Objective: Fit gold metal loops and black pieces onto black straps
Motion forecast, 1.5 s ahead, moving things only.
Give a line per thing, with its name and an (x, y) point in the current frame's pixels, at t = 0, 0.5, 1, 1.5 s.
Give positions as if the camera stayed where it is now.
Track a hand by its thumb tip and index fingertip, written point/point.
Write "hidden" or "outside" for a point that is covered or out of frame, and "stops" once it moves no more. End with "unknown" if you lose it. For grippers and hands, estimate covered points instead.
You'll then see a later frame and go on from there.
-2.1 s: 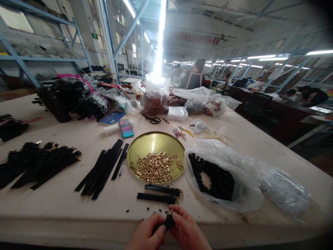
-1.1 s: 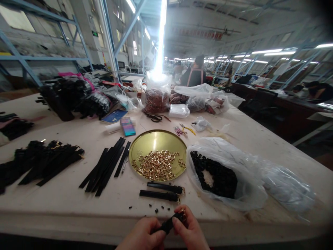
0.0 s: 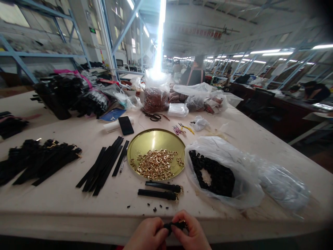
left hand: (166, 231)/(164, 240) (167, 230)/(165, 244) (166, 230)/(167, 238) (168, 230)/(173, 235)
right hand: (172, 226)/(173, 226) (172, 227)/(174, 226) (170, 220)/(173, 220) (172, 224)/(170, 219)

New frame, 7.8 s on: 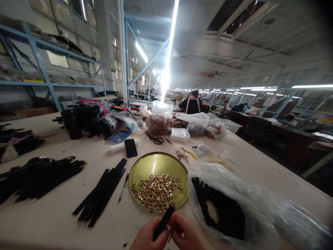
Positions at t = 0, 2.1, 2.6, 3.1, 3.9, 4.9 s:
black strap: (163, 223) outside outside outside outside outside
left hand: (166, 231)/(166, 231) outside outside outside outside unknown

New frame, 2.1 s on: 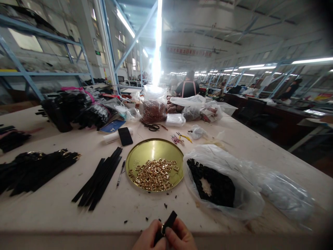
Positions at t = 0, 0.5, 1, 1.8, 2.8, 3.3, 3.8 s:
black strap: (166, 227) (168, 225) (170, 231) (169, 236) (168, 231) hidden hidden
gold metal loop: (163, 228) (166, 227) (167, 236) (164, 239) (163, 233) hidden hidden
left hand: (162, 239)/(163, 240) (166, 236)/(166, 244) (169, 237)/(163, 248) (167, 244)/outside unknown

